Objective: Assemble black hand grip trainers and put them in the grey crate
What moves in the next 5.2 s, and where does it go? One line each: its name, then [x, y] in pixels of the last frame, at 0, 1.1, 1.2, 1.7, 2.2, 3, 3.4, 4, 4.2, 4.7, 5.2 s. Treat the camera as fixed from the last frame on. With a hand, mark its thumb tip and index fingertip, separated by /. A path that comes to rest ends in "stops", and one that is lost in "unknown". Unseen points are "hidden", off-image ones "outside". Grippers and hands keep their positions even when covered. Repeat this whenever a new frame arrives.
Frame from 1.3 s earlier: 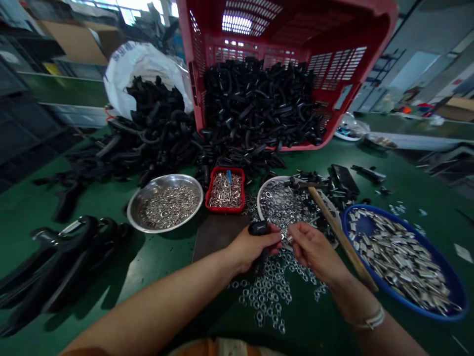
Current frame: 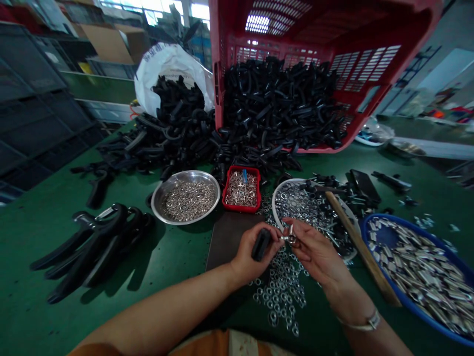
black plastic grip handle: [261, 245] [256, 256] [256, 253] [249, 270] [250, 249] [242, 243] [241, 241] [234, 241] [231, 239] [229, 227] [234, 227]
steel coil spring: [290, 238] [272, 233] [271, 236] [270, 239] [255, 222] [252, 221] [250, 219] [243, 209] [240, 207] [227, 205] [232, 209]
small metal eye ring: [282, 238] [263, 236] [264, 237] [266, 244] hidden hidden hidden hidden hidden hidden hidden
adjusting screw with black knob: hidden hidden hidden hidden hidden hidden hidden [254, 232] [247, 230] [240, 230] [246, 224]
left hand: [285, 245]/[277, 243] [276, 249]/[272, 253] [275, 252]/[269, 255] [269, 272]/[267, 258] [254, 224]/[262, 235] [251, 219]/[253, 229] [245, 216]/[249, 226] [236, 219]/[246, 223] [231, 219]/[243, 221] [237, 233]/[240, 225] [244, 220]/[240, 221]
right hand: [292, 227]/[286, 222] [268, 236]/[267, 229] [266, 239]/[265, 232] [271, 225]/[271, 226] [274, 222]/[271, 219] [302, 187]/[300, 181] [313, 183]/[312, 182] [261, 240]/[255, 228] [252, 245]/[247, 227] [243, 242]/[239, 228] [251, 219]/[253, 243]

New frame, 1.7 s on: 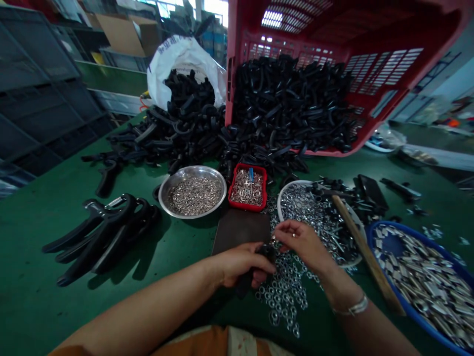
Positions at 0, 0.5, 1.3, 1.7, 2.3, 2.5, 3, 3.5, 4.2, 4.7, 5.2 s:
black plastic grip handle: [253, 267] [253, 246] [247, 240] [245, 238] [240, 237] [237, 234] [235, 223] [238, 224] [239, 224] [244, 229] [242, 224]
steel coil spring: [275, 238] [260, 220] [258, 219] [255, 216] [250, 206] [247, 204] [234, 200] [237, 205] [240, 209] [252, 213] [259, 213]
adjusting screw with black knob: hidden hidden hidden hidden [262, 229] [255, 226] [247, 225] [250, 221] [253, 224] [250, 235] [246, 229]
left hand: [274, 270]/[273, 257] [260, 222]/[268, 233] [257, 217]/[258, 227] [251, 214]/[255, 224] [243, 216]/[252, 220] [239, 216]/[249, 218] [245, 229]/[246, 223] [251, 218]/[246, 218] [252, 219]/[246, 224] [259, 246]/[246, 227] [250, 240]/[242, 216]
right hand: [277, 224]/[276, 225] [280, 221]/[277, 219] [309, 188]/[308, 183] [320, 185]/[319, 185] [269, 239]/[263, 226] [260, 243]/[255, 224] [251, 239]/[247, 225] [258, 217]/[258, 241] [257, 223]/[257, 231] [255, 225]/[254, 226] [257, 214]/[258, 206]

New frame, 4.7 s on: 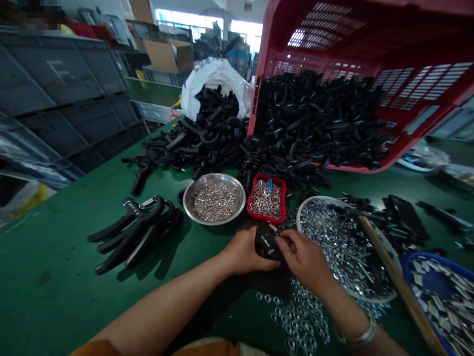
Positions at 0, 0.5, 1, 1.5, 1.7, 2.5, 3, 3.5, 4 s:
black plastic grip handle: [264, 243] [261, 237] [251, 237] [257, 252] [255, 256] [265, 242] [265, 242] [265, 242] [270, 251]
steel coil spring: [273, 227] [278, 228] [274, 235] [282, 245] [276, 251] [281, 247] stops
adjusting screw with black knob: [270, 250] [264, 243] [258, 244] [263, 254] [261, 258] [266, 255] stops
wooden-handled hammer: [393, 275] [393, 275] [393, 275] [393, 275] [393, 275] hidden hidden [374, 273] [375, 273]
left hand: [279, 263]/[265, 241] [268, 255]/[260, 229] [262, 264]/[254, 228] [263, 258]/[268, 249] [258, 256]/[269, 257] [268, 212]/[264, 206] [268, 198]/[268, 197] [273, 234]/[270, 232] [273, 238]/[269, 235]
right hand: [276, 240]/[273, 241] [276, 228]/[277, 220] [274, 238]/[276, 236] [282, 251]/[278, 240] [282, 257]/[279, 249] unknown

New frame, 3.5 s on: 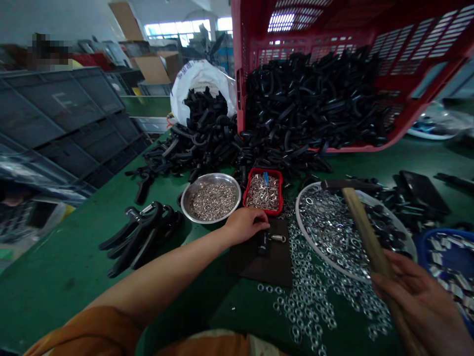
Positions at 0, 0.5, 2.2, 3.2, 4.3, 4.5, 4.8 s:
black plastic grip handle: [261, 237] [258, 242] [241, 230] [261, 208] [262, 242] stops
steel coil spring: [278, 237] [278, 237] [274, 213] [281, 197] [273, 231] [272, 233] [276, 234]
adjusting screw with black knob: [263, 247] [263, 247] [266, 231] hidden hidden hidden hidden
wooden-handled hammer: [376, 255] [374, 255] [362, 252] stops
black plastic grip handle: hidden hidden hidden [211, 198] [249, 226] stops
left hand: [269, 226]/[266, 224] [269, 230]/[266, 227] [276, 253]/[253, 212] [231, 171]/[233, 183] [261, 214]/[264, 228] [262, 216]/[265, 230] [263, 218]/[265, 233]
right hand: [368, 273]/[376, 252] [369, 284]/[378, 261] [294, 225]/[285, 218] [266, 199]/[271, 200] [264, 235]/[263, 236] stops

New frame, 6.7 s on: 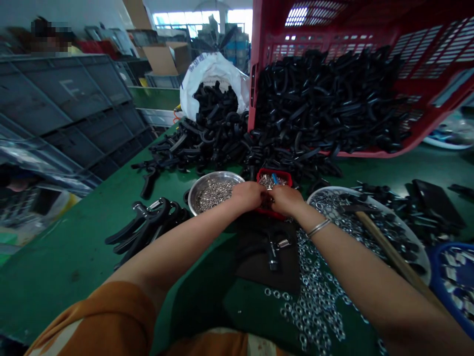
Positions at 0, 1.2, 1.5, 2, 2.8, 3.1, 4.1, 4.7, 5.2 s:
black plastic grip handle: [259, 250] [259, 250] [263, 253] [270, 253] [265, 253] [264, 253] [266, 255] [261, 249] [260, 252]
steel coil spring: [284, 243] [284, 243] [284, 243] [284, 243] [284, 243] [284, 243] [284, 243] [279, 235] [280, 235]
adjusting screw with black knob: [273, 260] [273, 260] [273, 260] [273, 260] [273, 260] [273, 260] [273, 260] [264, 222] [266, 226]
wooden-handled hammer: [393, 254] [393, 254] [393, 254] [393, 254] [382, 272] [315, 297] [395, 262] stops
black plastic grip handle: [263, 229] [263, 229] [269, 237] [276, 238] [269, 240] [266, 240] [272, 241] [267, 262] [261, 260]
left hand: [264, 196]/[264, 195] [273, 232]/[271, 230] [273, 234]/[269, 232] [279, 277]/[274, 238] [275, 279]/[274, 228] [275, 280]/[273, 228] [272, 276]/[271, 238] [269, 225]/[257, 225] [265, 233]/[262, 213]
right hand: [271, 202]/[269, 199] [296, 239]/[293, 240] [295, 243]/[288, 239] [304, 256]/[290, 238] [390, 294]/[391, 278] [348, 330]/[329, 294] [390, 271]/[386, 254] [284, 237]/[282, 236] [276, 186]/[273, 183]

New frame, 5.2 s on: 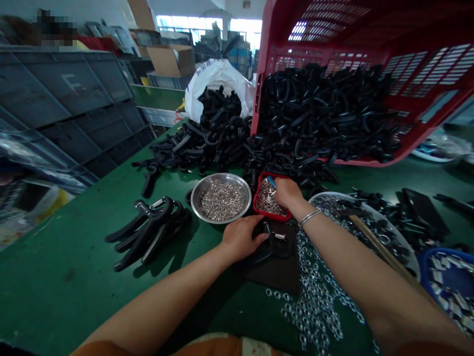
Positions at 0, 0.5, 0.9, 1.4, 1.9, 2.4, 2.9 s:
small blue screwdriver: [273, 183] [296, 221] [297, 231] [292, 232] [290, 225] [286, 237] [295, 222]
right hand: [277, 189]/[274, 186] [285, 225]/[286, 225] [284, 233]/[287, 231] [279, 235]/[282, 233] [280, 230]/[284, 229] [275, 240]/[277, 237] [285, 222]/[289, 223]

